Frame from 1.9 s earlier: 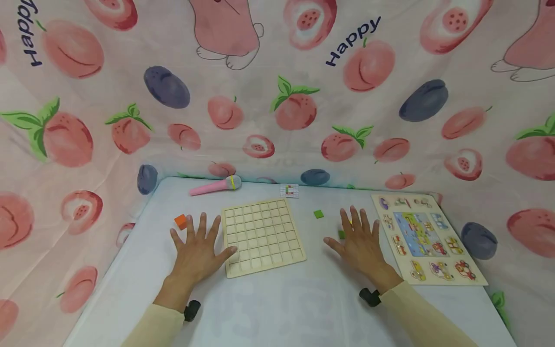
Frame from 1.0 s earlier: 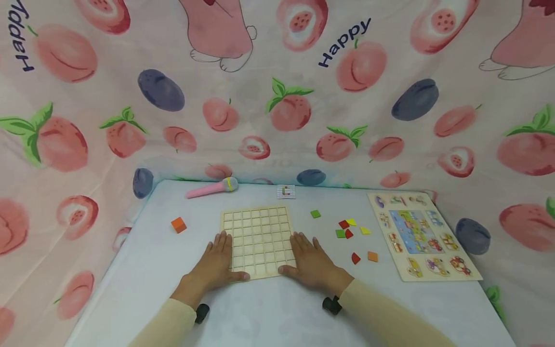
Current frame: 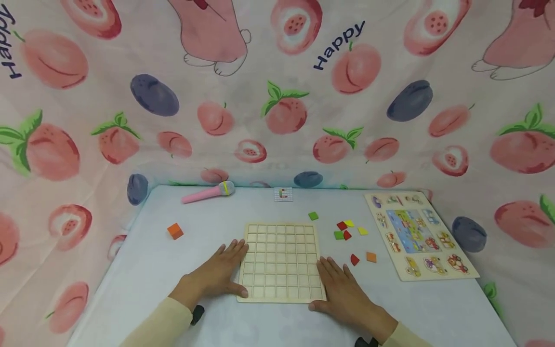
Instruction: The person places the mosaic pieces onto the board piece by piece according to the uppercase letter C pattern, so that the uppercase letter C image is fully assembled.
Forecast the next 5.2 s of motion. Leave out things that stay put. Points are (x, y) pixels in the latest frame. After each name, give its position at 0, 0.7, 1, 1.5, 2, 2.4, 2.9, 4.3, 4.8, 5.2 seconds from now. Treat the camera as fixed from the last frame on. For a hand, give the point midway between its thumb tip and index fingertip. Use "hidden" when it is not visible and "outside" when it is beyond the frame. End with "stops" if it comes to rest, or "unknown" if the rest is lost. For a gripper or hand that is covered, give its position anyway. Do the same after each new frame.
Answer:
right hand: (313, 281) (313, 282) (319, 275) (362, 228) (364, 231) (357, 235) stops

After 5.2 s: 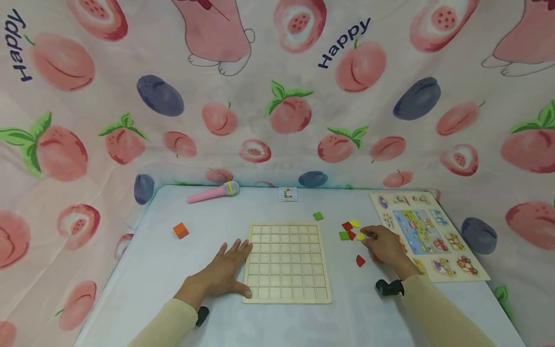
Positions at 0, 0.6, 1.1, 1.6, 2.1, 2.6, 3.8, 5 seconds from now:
yellow mosaic piece: (361, 236) (339, 222) (282, 231) (277, 237) stops
right hand: (363, 236) (341, 221) (285, 229) (280, 235) (279, 237) (279, 237) (309, 219) (356, 222)

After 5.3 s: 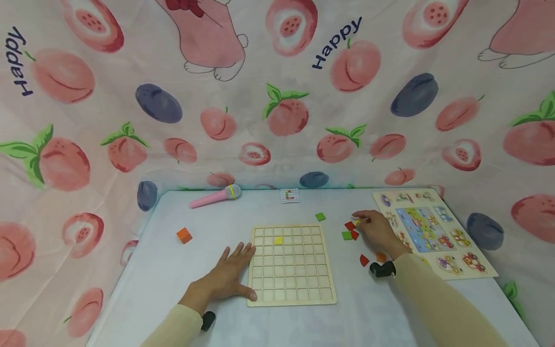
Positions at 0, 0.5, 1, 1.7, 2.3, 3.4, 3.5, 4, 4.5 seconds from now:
red square mosaic piece: (350, 226) (348, 220) (347, 217) (334, 210) (304, 220) (287, 240) stops
right hand: (357, 220) (351, 221) (350, 216) (337, 210) (308, 219) (290, 239) (290, 239) (290, 239) (294, 233)

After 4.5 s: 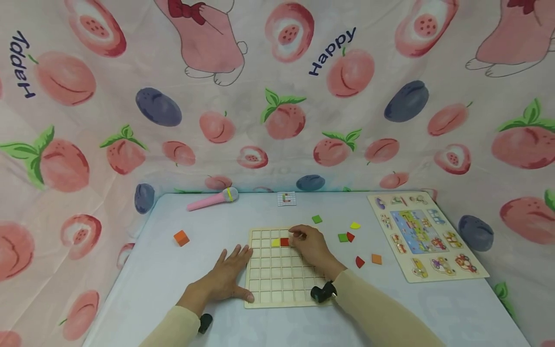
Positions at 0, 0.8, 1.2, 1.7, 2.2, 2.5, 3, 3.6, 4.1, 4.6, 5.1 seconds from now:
yellow mosaic piece: (355, 226) (355, 226) (355, 226) (355, 225) (355, 227) (357, 227) (356, 228) (357, 223) (344, 219) (316, 226) (297, 234)
right hand: (291, 235) (348, 229) (352, 227) (356, 224) (353, 228) (358, 227) (356, 229) (357, 222) (345, 219) (317, 226) (297, 235)

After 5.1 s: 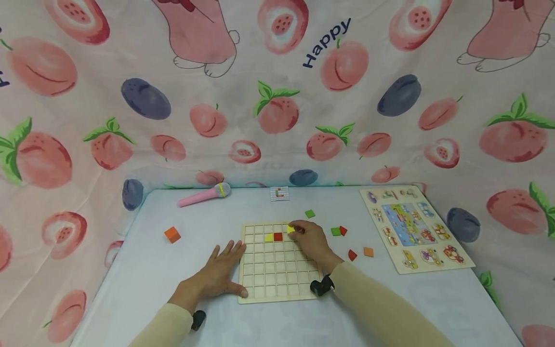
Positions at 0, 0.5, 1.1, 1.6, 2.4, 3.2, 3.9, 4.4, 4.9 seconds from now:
green square mosaic piece: (336, 231) (336, 231) (336, 231) (336, 231) hidden (336, 232) (328, 225) (321, 219) (295, 228)
right hand: (290, 230) (287, 235) (288, 236) (288, 235) (320, 220) (338, 231) (332, 224) (325, 218) (299, 228)

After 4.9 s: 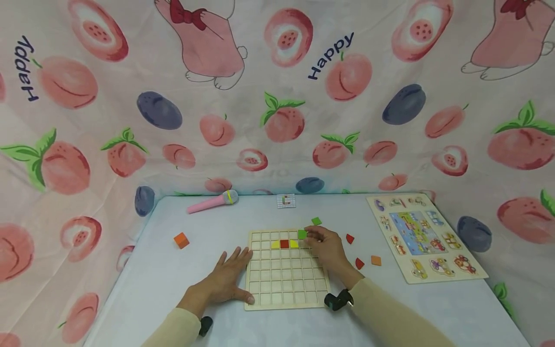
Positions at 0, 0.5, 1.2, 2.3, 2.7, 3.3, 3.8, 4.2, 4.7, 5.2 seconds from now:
green square mosaic piece: (302, 234) (279, 248) (275, 253) stops
green square mosaic piece: (316, 221) (316, 221) (316, 221) (316, 221) (316, 221) (318, 223) (319, 221) (319, 217) (310, 222) (293, 240)
right hand: (305, 235) (282, 247) (279, 253) (294, 230) (319, 217) (320, 222) (322, 220) (322, 217) (313, 222) (296, 240)

